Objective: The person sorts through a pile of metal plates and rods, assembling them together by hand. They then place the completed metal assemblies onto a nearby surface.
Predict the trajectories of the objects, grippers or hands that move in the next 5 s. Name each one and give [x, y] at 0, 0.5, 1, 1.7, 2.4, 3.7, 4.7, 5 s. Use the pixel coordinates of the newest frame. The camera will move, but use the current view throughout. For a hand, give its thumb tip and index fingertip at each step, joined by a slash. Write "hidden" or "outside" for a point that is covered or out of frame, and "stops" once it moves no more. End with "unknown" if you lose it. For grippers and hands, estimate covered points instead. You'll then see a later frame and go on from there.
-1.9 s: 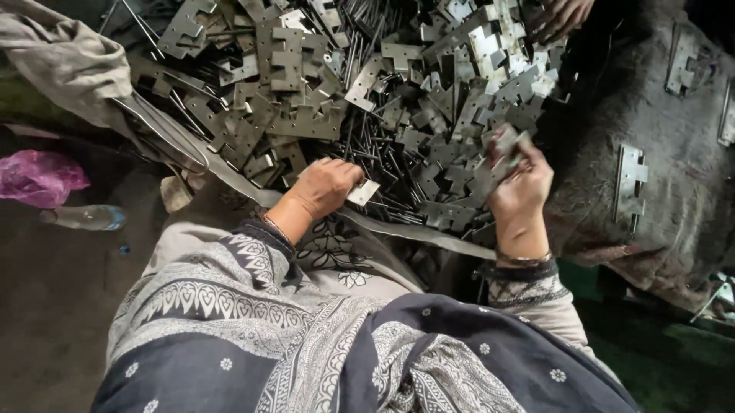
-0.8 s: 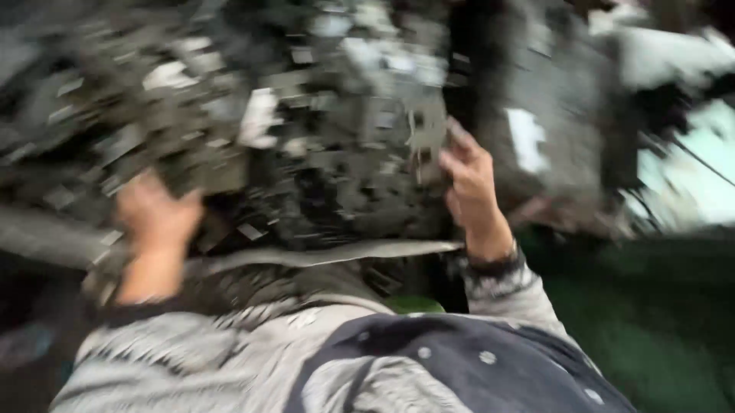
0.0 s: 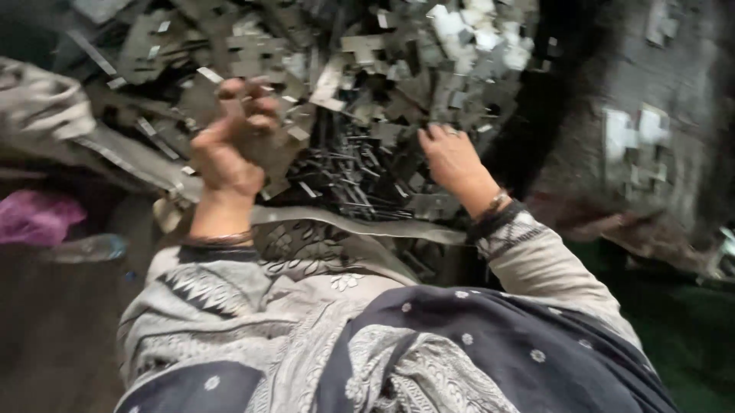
notched metal hinge plate: [253, 120] [337, 183] [319, 182] [440, 177] [677, 156] hidden hidden hidden
notched metal hinge plate: hidden [437, 148] [440, 173] [440, 177] [677, 156] hidden hidden hidden
notched metal hinge plate: hidden hidden hidden hidden hidden [350, 178] [627, 129] [622, 155]
notched metal hinge plate: hidden hidden hidden hidden hidden [447, 155] [627, 129] [622, 155]
notched metal hinge plate: hidden hidden hidden hidden hidden hidden [311, 143] [324, 151]
left hand: [234, 110]/[245, 95] [341, 194]/[351, 192] [331, 158]/[339, 157] [345, 183]/[330, 165] [315, 162]/[311, 156] [343, 156]/[352, 142] [302, 179]/[309, 144] [307, 164]/[307, 143]
right hand: [433, 161]/[420, 132] [446, 150]/[442, 140] [433, 180]/[427, 160] [450, 190]/[443, 158] [664, 172]/[671, 146] [446, 194]/[450, 163] [574, 152]/[592, 133] [446, 181]/[437, 165]

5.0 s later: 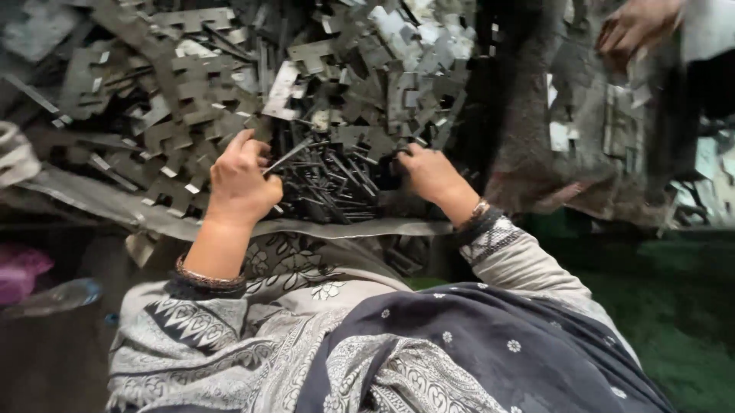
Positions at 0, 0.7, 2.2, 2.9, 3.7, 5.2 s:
notched metal hinge plate: [281, 158] [190, 162] [319, 193] [559, 108] [604, 132] hidden
notched metal hinge plate: [396, 168] [474, 155] [324, 195] [559, 108] [604, 132] hidden
notched metal hinge plate: hidden hidden hidden [271, 138] [272, 138] [621, 102]
notched metal hinge plate: hidden hidden hidden hidden [408, 173] [621, 102]
left hand: [269, 172]/[266, 151] [152, 142]/[176, 131] [301, 176]/[329, 165] [274, 169]/[251, 141] [289, 136]/[295, 133] [267, 203]/[278, 180]
right hand: [415, 171]/[404, 157] [489, 133]/[476, 134] [348, 223]/[335, 208] [542, 141]/[556, 97] [436, 173]/[425, 158] [592, 122]/[611, 85]

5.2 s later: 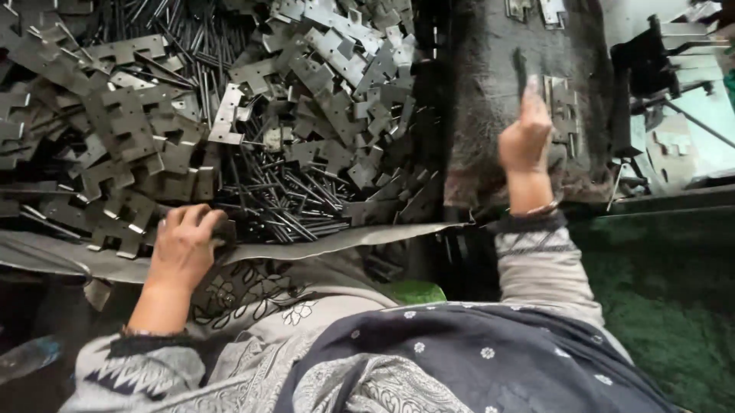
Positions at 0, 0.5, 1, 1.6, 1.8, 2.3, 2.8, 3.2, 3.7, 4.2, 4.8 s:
notched metal hinge plate: [533, 98] [504, 136] [504, 136] [504, 136] [504, 136] hidden hidden hidden hidden hidden hidden
notched metal hinge plate: [533, 98] [504, 136] [504, 136] [504, 136] [504, 136] hidden hidden hidden hidden hidden hidden
notched metal hinge plate: [218, 229] [198, 199] [200, 216] [217, 218] [199, 190] [294, 225] [517, 78] [518, 123] [518, 123] [518, 123] hidden
notched metal hinge plate: hidden hidden [365, 188] [357, 177] [394, 149] [300, 226] [517, 78] [518, 123] [518, 123] [518, 123] hidden
notched metal hinge plate: hidden hidden hidden hidden hidden hidden hidden [184, 203] [115, 184] [236, 186] [244, 205]
notched metal hinge plate: hidden hidden hidden hidden hidden hidden hidden hidden [318, 144] [396, 143] [348, 177]
left hand: [218, 237]/[226, 212] [197, 183]/[195, 181] [226, 201]/[227, 193] [239, 212]/[242, 203] [233, 186]/[230, 183] [293, 185]/[316, 181] [180, 255]/[135, 245] [195, 216]/[192, 217] [162, 161]/[166, 156] [262, 180]/[262, 156] [268, 168]/[280, 159]
right hand: [518, 116]/[528, 81] [399, 201]/[382, 188] [391, 194]/[382, 183] [379, 169]/[374, 151] [397, 146]/[394, 133] [330, 231]/[310, 184] [504, 103]/[516, 65] [397, 135]/[395, 107] [344, 150]/[339, 132] [425, 155]/[423, 138] [375, 184]/[375, 158]

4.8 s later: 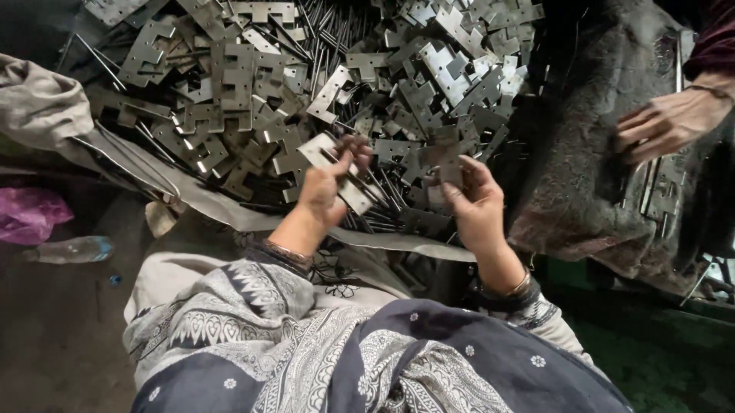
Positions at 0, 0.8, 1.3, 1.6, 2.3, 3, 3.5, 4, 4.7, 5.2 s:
notched metal hinge plate: [338, 173] [659, 136] [605, 148] [605, 148] [605, 148] hidden hidden hidden hidden hidden
notched metal hinge plate: [446, 170] [659, 136] [605, 148] [605, 148] [605, 148] hidden hidden hidden hidden hidden
notched metal hinge plate: hidden [293, 161] [324, 156] [286, 115] [289, 149] [330, 187] [376, 196] [624, 142] [604, 148] [604, 148]
notched metal hinge plate: hidden hidden [421, 69] [409, 82] [471, 182] [458, 194] [383, 197] [624, 142] [604, 148] [604, 148]
notched metal hinge plate: hidden hidden hidden hidden hidden [348, 127] [348, 127] [339, 121] [264, 124] [325, 181]
notched metal hinge plate: hidden hidden hidden hidden hidden hidden hidden hidden [393, 147] [461, 175]
left hand: [344, 145]/[358, 140] [289, 173]/[255, 118] [320, 158]/[332, 145] [298, 123]/[296, 98] [315, 158]/[323, 119] [325, 183]/[333, 172] [377, 161]/[398, 161] [343, 168]/[347, 140] [280, 140]/[277, 93] [327, 176]/[334, 172]
right hand: [444, 185]/[450, 159] [612, 140]/[643, 112] [399, 117]/[412, 79] [404, 117]/[404, 98] [488, 163]/[480, 156] [464, 177]/[461, 170] [404, 215]/[396, 174] [607, 153]/[622, 119] [416, 154]/[408, 143] [512, 141]/[480, 140]

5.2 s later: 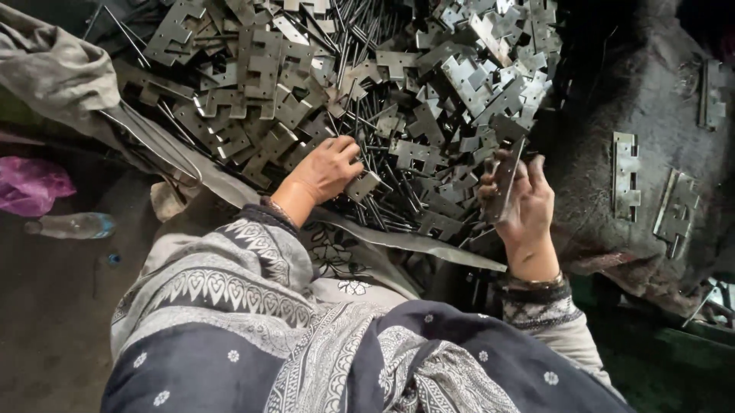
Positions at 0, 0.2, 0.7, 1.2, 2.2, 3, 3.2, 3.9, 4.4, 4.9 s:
notched metal hinge plate: [350, 174] [336, 142] [386, 194] [599, 138] [660, 163] [660, 163] [660, 163] hidden hidden hidden
notched metal hinge plate: [505, 180] [504, 192] [389, 197] [601, 138] [660, 163] [660, 163] [660, 163] hidden hidden hidden
notched metal hinge plate: hidden hidden hidden [278, 130] [355, 163] [417, 196] [444, 176] [643, 150] [641, 158] hidden
notched metal hinge plate: hidden hidden hidden hidden [436, 154] [422, 199] [444, 176] [643, 150] [641, 158] hidden
notched metal hinge plate: hidden hidden hidden hidden hidden hidden hidden [373, 160] [343, 119] [344, 163]
notched metal hinge plate: hidden hidden hidden hidden hidden hidden hidden hidden [463, 67] [448, 165]
left hand: [347, 171]/[354, 168] [349, 148]/[350, 144] [372, 155]/[402, 166] [301, 144]/[284, 135] [367, 166]/[371, 163] [413, 155]/[418, 159] [401, 188]/[388, 162] [344, 156]/[354, 149] [334, 133]/[337, 126] [351, 170]/[355, 168]
right hand: [537, 157]/[505, 152] [506, 184]/[487, 159] [406, 215]/[402, 183] [587, 170]/[594, 147] [429, 165]/[432, 149] [423, 214]/[424, 181] [459, 197]/[452, 163] [623, 163]/[642, 133] [445, 94]/[470, 51] [431, 194]/[447, 149]

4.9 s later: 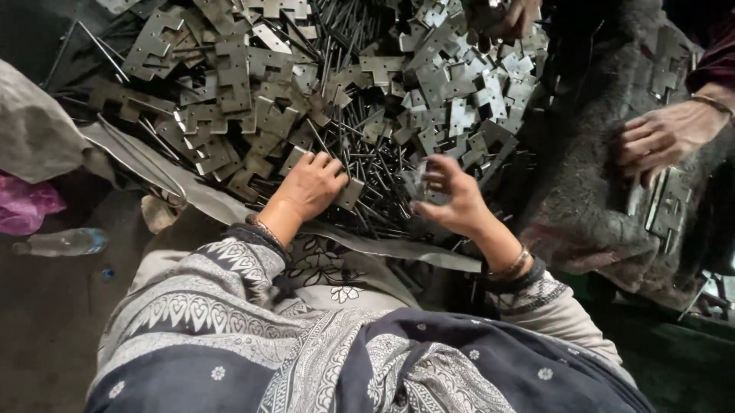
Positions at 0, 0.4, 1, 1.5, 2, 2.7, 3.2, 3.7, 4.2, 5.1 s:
notched metal hinge plate: [324, 178] [275, 165] [368, 195] [611, 128] [628, 165] [628, 165] hidden hidden hidden hidden
notched metal hinge plate: [423, 186] [397, 193] [397, 193] [397, 193] [397, 193] [385, 191] [387, 166] [495, 180] [617, 172] [617, 172]
notched metal hinge plate: hidden [439, 185] [375, 204] [611, 128] [628, 165] [628, 165] hidden hidden hidden hidden
notched metal hinge plate: hidden hidden hidden [246, 123] [329, 143] [377, 208] [336, 190] [498, 178] [617, 172] [617, 172]
notched metal hinge plate: hidden hidden hidden hidden hidden hidden hidden hidden [343, 153] [298, 170]
left hand: [332, 185]/[336, 182] [298, 173]/[297, 174] [382, 179]/[388, 189] [272, 148]/[250, 130] [330, 142]/[341, 132] [365, 205]/[370, 201] [327, 168]/[340, 153] [323, 128]/[286, 107] [340, 153]/[345, 147] [307, 178]/[306, 179]
right hand: [414, 206]/[426, 160] [455, 190]/[449, 167] [383, 225]/[379, 196] [591, 149]/[615, 111] [427, 201]/[400, 172] [401, 207]/[389, 173] [402, 170]/[397, 143] [502, 180]/[494, 159] [548, 139]/[563, 115] [397, 154]/[393, 126]

